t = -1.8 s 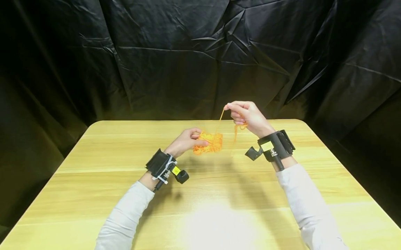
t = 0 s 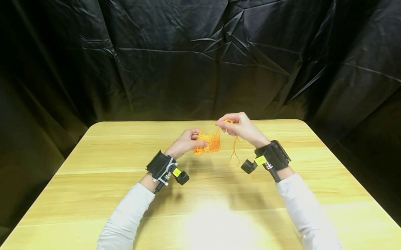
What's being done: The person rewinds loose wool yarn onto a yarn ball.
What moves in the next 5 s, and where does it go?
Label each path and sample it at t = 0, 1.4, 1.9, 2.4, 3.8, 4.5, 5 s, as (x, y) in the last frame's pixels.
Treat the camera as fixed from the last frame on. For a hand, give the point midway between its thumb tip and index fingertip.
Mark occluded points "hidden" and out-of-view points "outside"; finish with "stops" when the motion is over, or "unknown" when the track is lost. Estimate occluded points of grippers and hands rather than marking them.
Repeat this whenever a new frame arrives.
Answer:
orange yarn ball: (207, 144) (208, 155) (212, 154) (210, 138) (214, 153) (207, 137) (206, 140)
left hand: (201, 140) (203, 151) (209, 150) (204, 136) (209, 149) (201, 135) (200, 137)
right hand: (213, 126) (219, 144) (214, 135) (206, 147) (216, 119) (203, 153) (210, 146)

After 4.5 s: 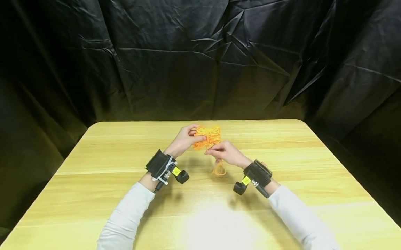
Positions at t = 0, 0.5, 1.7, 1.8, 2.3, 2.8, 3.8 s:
right hand: (203, 153) (210, 146) (215, 139) (211, 142) (207, 149) (209, 133) (212, 145)

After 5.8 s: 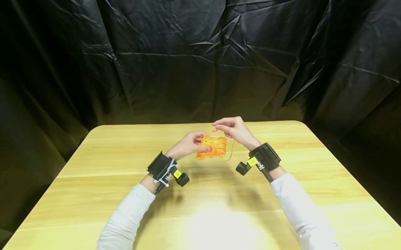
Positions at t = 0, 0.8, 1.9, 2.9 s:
orange yarn ball: (212, 147) (207, 135) (212, 144) (206, 134)
left hand: (206, 144) (200, 132) (207, 144) (200, 131)
right hand: (210, 127) (203, 152) (211, 125) (205, 146)

